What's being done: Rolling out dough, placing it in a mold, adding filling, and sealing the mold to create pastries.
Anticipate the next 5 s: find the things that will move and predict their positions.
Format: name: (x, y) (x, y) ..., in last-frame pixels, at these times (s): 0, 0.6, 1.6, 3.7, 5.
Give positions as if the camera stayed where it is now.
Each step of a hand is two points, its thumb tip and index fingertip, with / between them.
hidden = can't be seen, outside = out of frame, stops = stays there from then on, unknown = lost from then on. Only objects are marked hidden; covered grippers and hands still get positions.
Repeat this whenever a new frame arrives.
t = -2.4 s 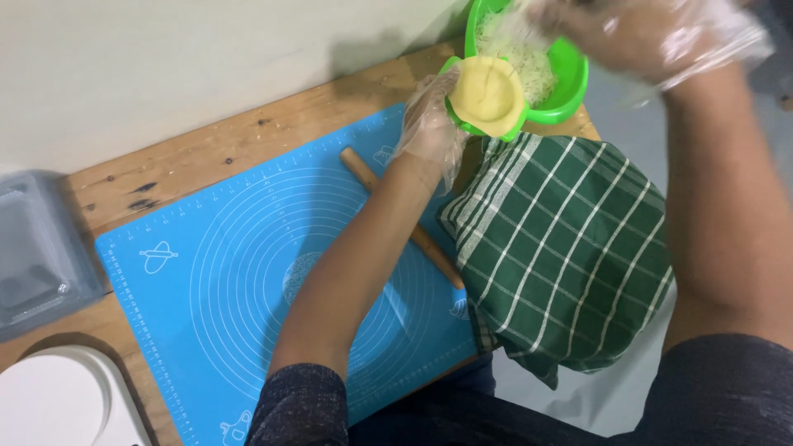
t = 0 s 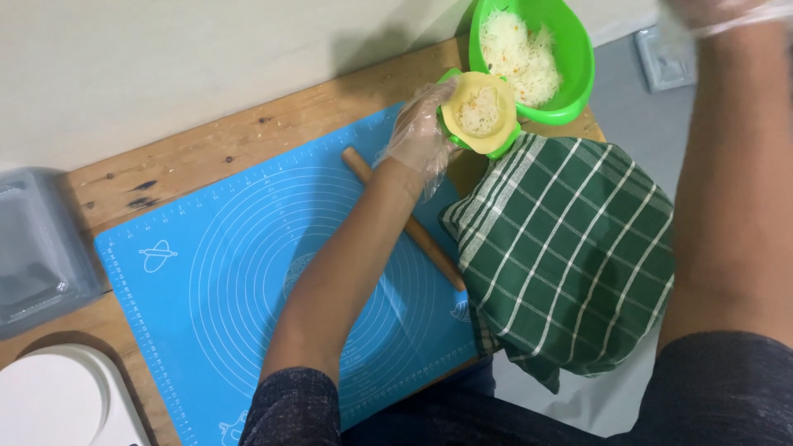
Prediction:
green pastry mold lined with dough: (480, 113) (476, 108) (478, 106) (471, 107) (308, 196)
metal spoon: hidden (545, 37) (517, 75) (569, 19) (516, 127)
left hand: (455, 83)/(455, 81) (448, 78)/(452, 70) (450, 74)/(458, 71) (438, 80)/(442, 69) (270, 215)/(265, 200)

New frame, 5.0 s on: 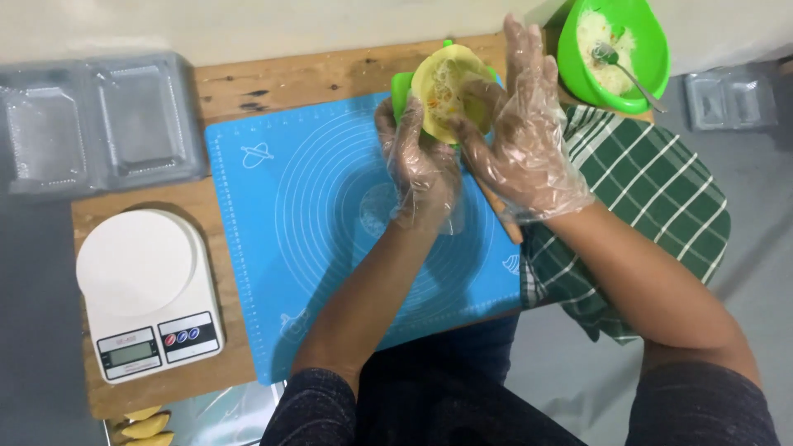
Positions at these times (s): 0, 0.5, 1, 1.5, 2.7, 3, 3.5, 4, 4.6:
green pastry mold lined with dough: (446, 94) (435, 113) (432, 126) (408, 161) (376, 191) (378, 181) stops
left hand: (414, 102)/(403, 96) (404, 119)/(393, 115) (393, 112)/(391, 109) (383, 122)/(386, 117) (362, 149)/(361, 156) (358, 140)/(357, 147) (353, 138)/(354, 140) (356, 138)/(354, 139) (360, 139)/(356, 141)
right hand: (452, 116)/(521, 43) (448, 112)/(470, 87) (477, 117)/(467, 63) (423, 166)/(395, 134) (434, 193)/(379, 186) (411, 204)/(408, 166) (396, 219)/(400, 183) (417, 192)/(418, 176) (410, 178)/(407, 180)

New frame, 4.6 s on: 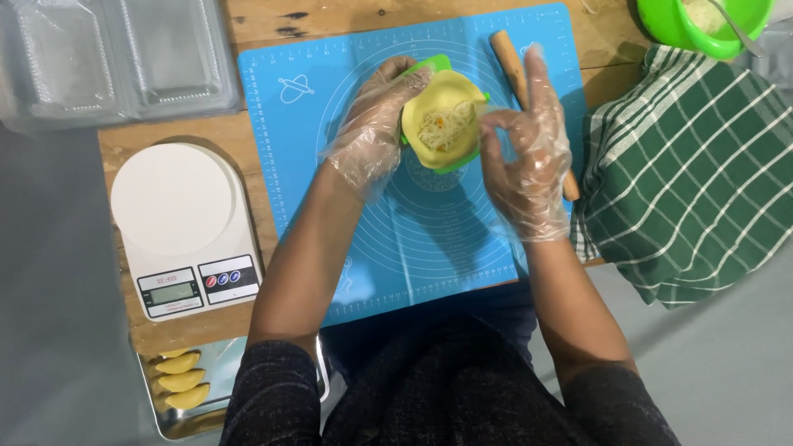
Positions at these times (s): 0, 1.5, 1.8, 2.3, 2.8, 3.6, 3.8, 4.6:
left hand: (428, 70)/(420, 72) (429, 69)/(420, 75) (429, 69)/(420, 74) (431, 70)/(421, 76) (433, 72)/(425, 76) (438, 77)/(434, 82) (435, 77)/(431, 77) (437, 78)/(430, 77)
right hand: (488, 116)/(482, 119) (499, 125)/(496, 130) (506, 134)/(493, 129) (497, 131)/(496, 136) (509, 128)/(486, 113) (447, 136)/(459, 124) (469, 127)/(469, 112) (462, 139)/(447, 138)

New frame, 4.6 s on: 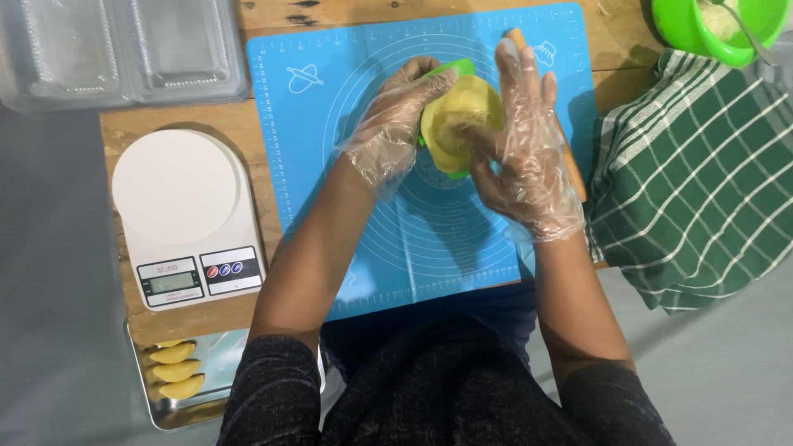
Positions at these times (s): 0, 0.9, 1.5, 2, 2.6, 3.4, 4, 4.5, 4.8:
right hand: (478, 137)/(462, 135) (513, 137)/(484, 129) (515, 136)/(486, 134) (477, 148)/(477, 86) (478, 163)/(476, 143) (478, 138)/(487, 105) (487, 152)/(471, 137) (490, 149)/(491, 121) (516, 151)/(511, 107)

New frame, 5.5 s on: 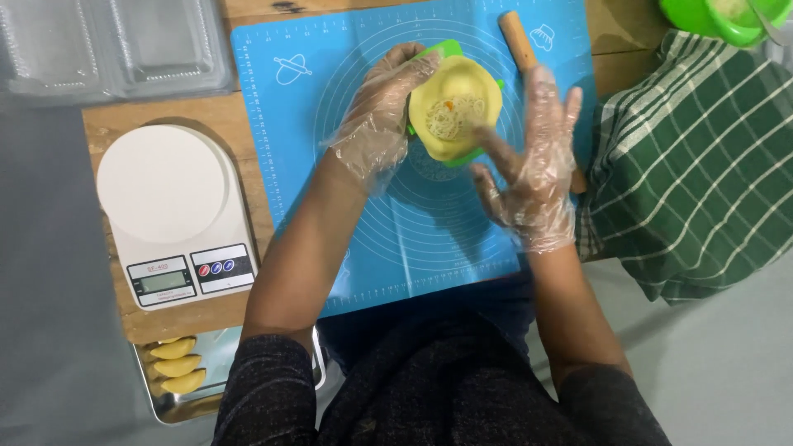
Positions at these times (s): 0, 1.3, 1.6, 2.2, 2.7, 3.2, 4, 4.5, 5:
green pastry mold lined with dough: (454, 107) (455, 83) (469, 88) (463, 89) (464, 88) (458, 86) (440, 79) (463, 67) (480, 92)
left hand: (436, 55)/(430, 60) (415, 45)/(414, 43) (462, 60)/(444, 34) (455, 52)/(448, 41) (453, 63)/(438, 51) (444, 50)/(438, 60) (395, 23)/(446, 45) (470, 77)/(442, 45) (503, 81)/(481, 60)
right hand: (471, 159)/(472, 119) (486, 116)/(492, 93) (499, 94)/(506, 75) (496, 75)/(501, 61) (502, 54)/(501, 38) (474, 64)/(482, 34) (426, 118)/(452, 40) (492, 60)/(479, 24) (502, 82)/(504, 57)

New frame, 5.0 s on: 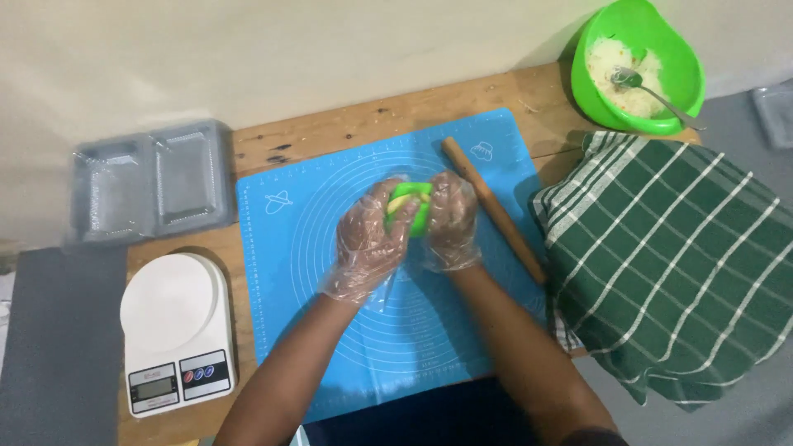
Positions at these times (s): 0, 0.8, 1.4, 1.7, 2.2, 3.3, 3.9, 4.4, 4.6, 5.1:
green pastry mold lined with dough: (410, 208) (397, 210) (389, 207) (388, 205) (378, 199) (380, 207) stops
left hand: (414, 200)/(402, 185) (370, 193)/(372, 197) (367, 190)/(368, 199) (362, 189)/(363, 192) (357, 187)/(369, 206) (339, 191)/(347, 195) (349, 189)/(355, 196) (344, 191)/(349, 194) (352, 197)/(355, 198) (337, 190)/(344, 193)
right hand: (436, 197)/(432, 179) (407, 188)/(417, 197) (401, 190)/(403, 198) (409, 199)/(394, 188) (394, 184)/(400, 187) (389, 196)/(403, 205) (383, 199)/(410, 184) (392, 192)/(403, 191) (400, 200)/(393, 188) (389, 205)/(391, 193)

